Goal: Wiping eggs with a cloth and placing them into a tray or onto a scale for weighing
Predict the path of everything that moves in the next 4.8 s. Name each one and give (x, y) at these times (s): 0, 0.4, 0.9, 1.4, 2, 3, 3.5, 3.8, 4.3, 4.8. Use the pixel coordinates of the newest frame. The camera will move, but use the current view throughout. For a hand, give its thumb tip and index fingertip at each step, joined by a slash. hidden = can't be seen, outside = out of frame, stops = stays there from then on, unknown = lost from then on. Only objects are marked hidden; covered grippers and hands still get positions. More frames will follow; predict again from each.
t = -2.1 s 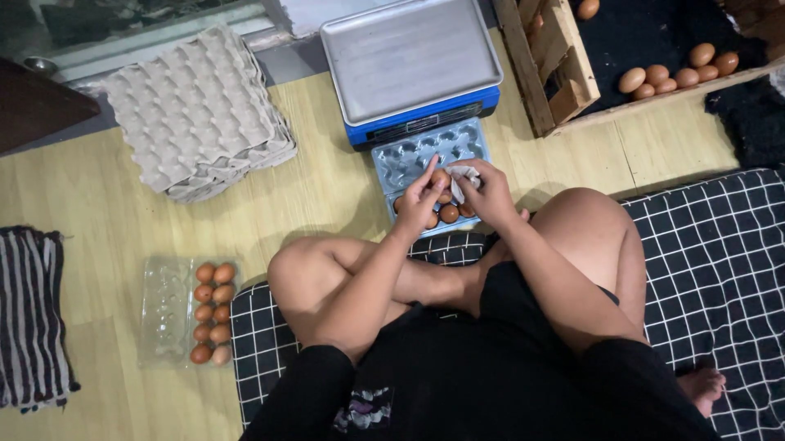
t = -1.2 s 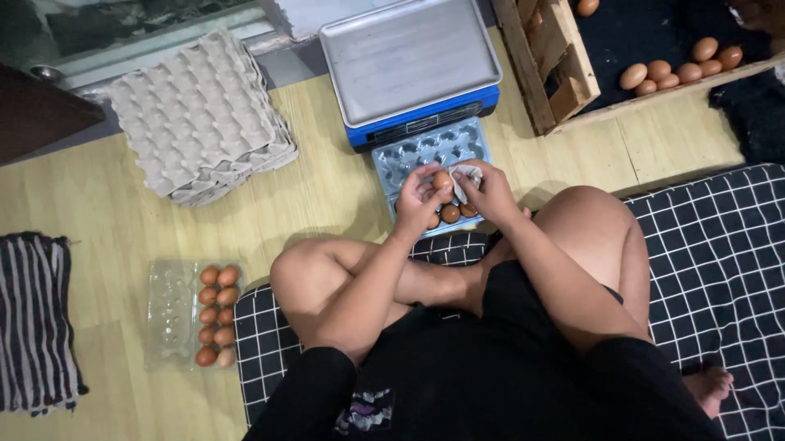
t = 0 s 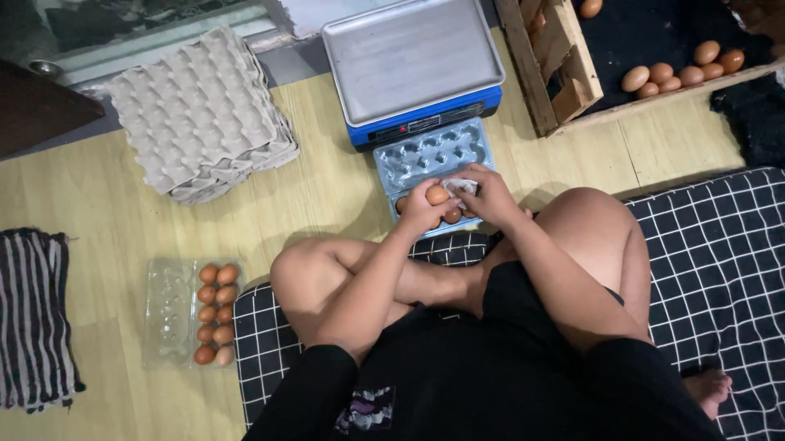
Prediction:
small white cloth: (461, 187) (454, 195) (457, 191) (450, 202) (459, 189) (458, 188) (455, 195) (457, 193) (456, 192) (462, 191)
left hand: (461, 200)/(447, 180) (456, 203)/(450, 177) (453, 203)/(451, 160) (453, 212)/(448, 187) stops
right hand: (454, 190)/(448, 180) (446, 199)/(437, 186) (449, 198)/(442, 182) (447, 212)/(436, 194) (449, 192)/(448, 186) (448, 190)/(450, 184) (440, 196)/(438, 184) (444, 196)/(443, 185) stops

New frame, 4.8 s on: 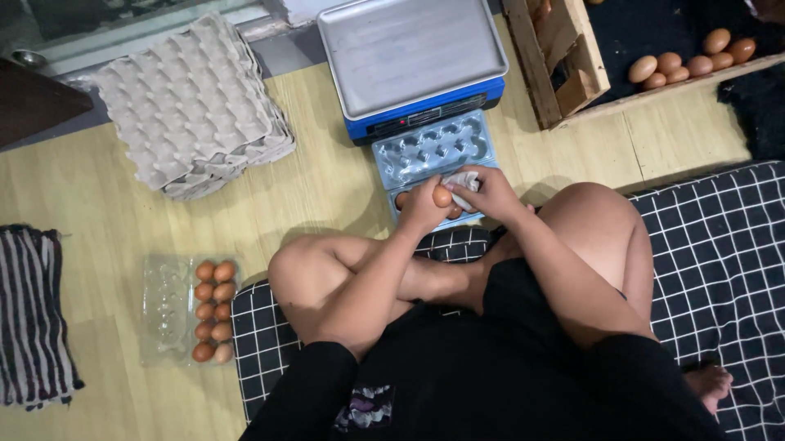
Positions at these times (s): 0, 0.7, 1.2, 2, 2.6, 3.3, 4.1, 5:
right hand: (450, 189)/(449, 178) (447, 188)/(463, 199) (443, 188)/(443, 184) (445, 191)/(447, 185) (443, 196)/(442, 188) (444, 198)/(444, 186) (452, 186)/(460, 174) (452, 184)/(459, 175)

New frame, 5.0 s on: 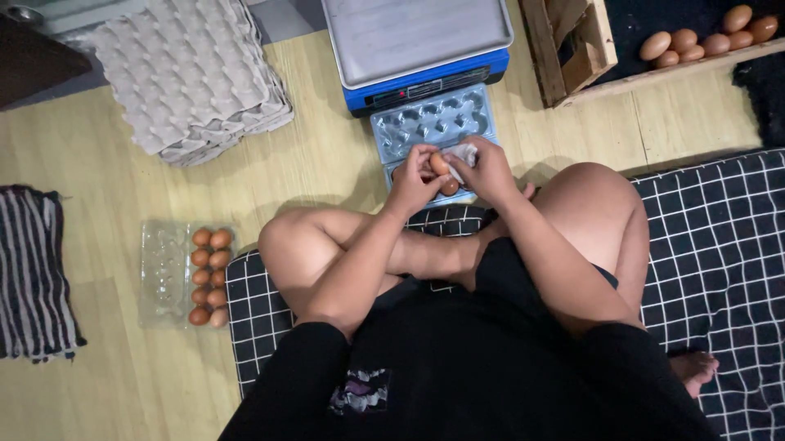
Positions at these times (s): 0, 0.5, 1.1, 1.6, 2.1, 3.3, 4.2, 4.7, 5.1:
left hand: (449, 179)/(435, 148) (451, 175)/(446, 143) (453, 175)/(444, 149) (449, 173)/(441, 146) (456, 169)/(452, 144) (453, 172)/(441, 148) (449, 165)/(431, 136) (455, 170)/(444, 143) (458, 172)/(452, 145)
right hand: (447, 158)/(455, 149) (456, 160)/(455, 150) (452, 152)/(457, 142) (452, 154)/(458, 143) (460, 146)/(471, 151) (454, 155)/(458, 146) (449, 157)/(453, 144) (455, 149)/(457, 139) (458, 151)/(461, 139)

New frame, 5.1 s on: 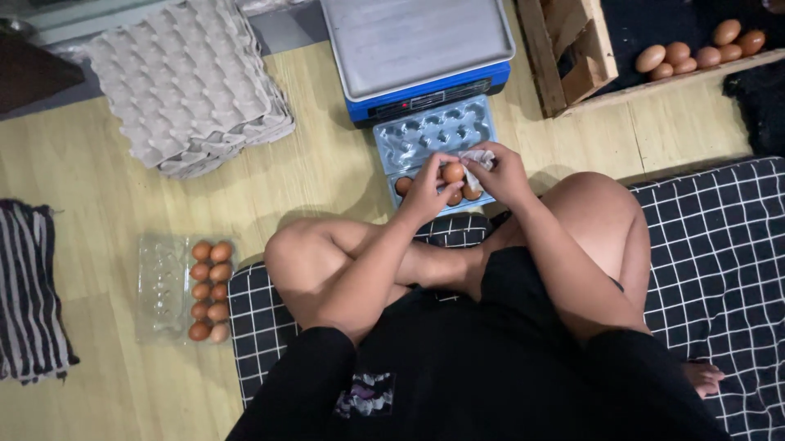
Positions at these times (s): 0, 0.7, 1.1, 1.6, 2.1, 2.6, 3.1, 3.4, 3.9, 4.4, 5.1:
left hand: (464, 184)/(457, 158) (461, 183)/(453, 158) (458, 179)/(449, 155) (455, 167)/(445, 146) (453, 166)/(448, 144) (458, 177)/(445, 151) (453, 162)/(450, 151) (454, 169)/(443, 149) stops
right hand: (463, 164)/(467, 152) (461, 161)/(477, 165) (459, 160)/(469, 160) (460, 155)/(469, 156) (460, 160)/(466, 156) (457, 165)/(462, 158) (467, 149)/(477, 166) (464, 155)/(470, 165) (466, 155)/(477, 164) (457, 158)/(464, 163) (464, 158)/(468, 153)

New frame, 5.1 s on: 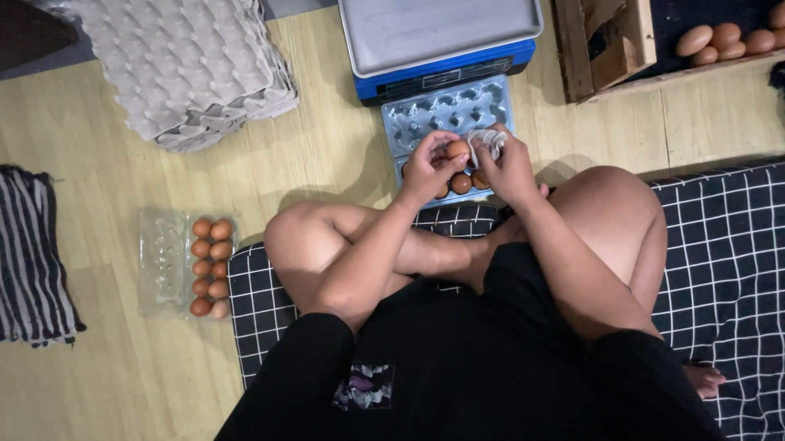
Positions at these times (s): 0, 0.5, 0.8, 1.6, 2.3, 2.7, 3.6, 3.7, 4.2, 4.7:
brown egg: (457, 151) (457, 151) (452, 152) (493, 161) (502, 181) stops
small white cloth: (487, 143) (489, 140) (518, 128) (526, 130) stops
left hand: (468, 156)/(458, 137) (466, 157)/(456, 136) (460, 158)/(452, 138) (458, 172)/(456, 149) (374, 149)/(389, 150) (372, 158)/(389, 155) (380, 162)/(389, 166) (387, 163)/(394, 168) (379, 162)/(392, 166) (387, 158)/(391, 162)
right hand: (477, 144)/(482, 138) (478, 141)/(482, 136) (507, 129)/(520, 132) (482, 155)/(487, 143) (505, 177)/(501, 163) (518, 155)/(520, 149) (491, 163)/(502, 159) (489, 162)/(504, 152) (491, 161)/(504, 156) (511, 151)/(514, 146)

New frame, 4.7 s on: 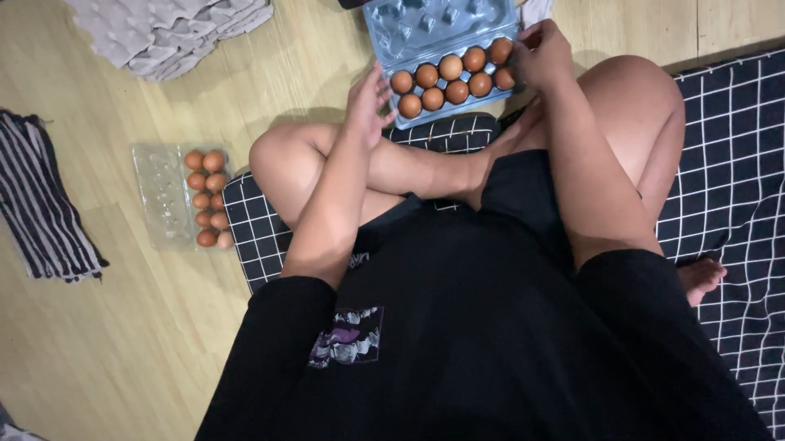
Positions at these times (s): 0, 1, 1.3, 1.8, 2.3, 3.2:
brown egg: (505, 78) (507, 66) (507, 86) (434, 109) (170, 130) (119, 169)
clear plastic carton of eggs: (445, 53) (445, 44) (436, 60) (342, 98) (126, 177) (97, 208)
left hand: (378, 62)/(384, 68) (374, 73)/(376, 48) (377, 87)/(374, 56) (308, 138)/(308, 96) (132, 229)/(129, 215) (144, 243)/(131, 241)
right hand: (520, 44)/(524, 38) (526, 18)/(525, 24) (530, 36)/(532, 44) (487, 30)/(485, 39) (206, 46)/(207, 46) (151, 115)/(157, 116)

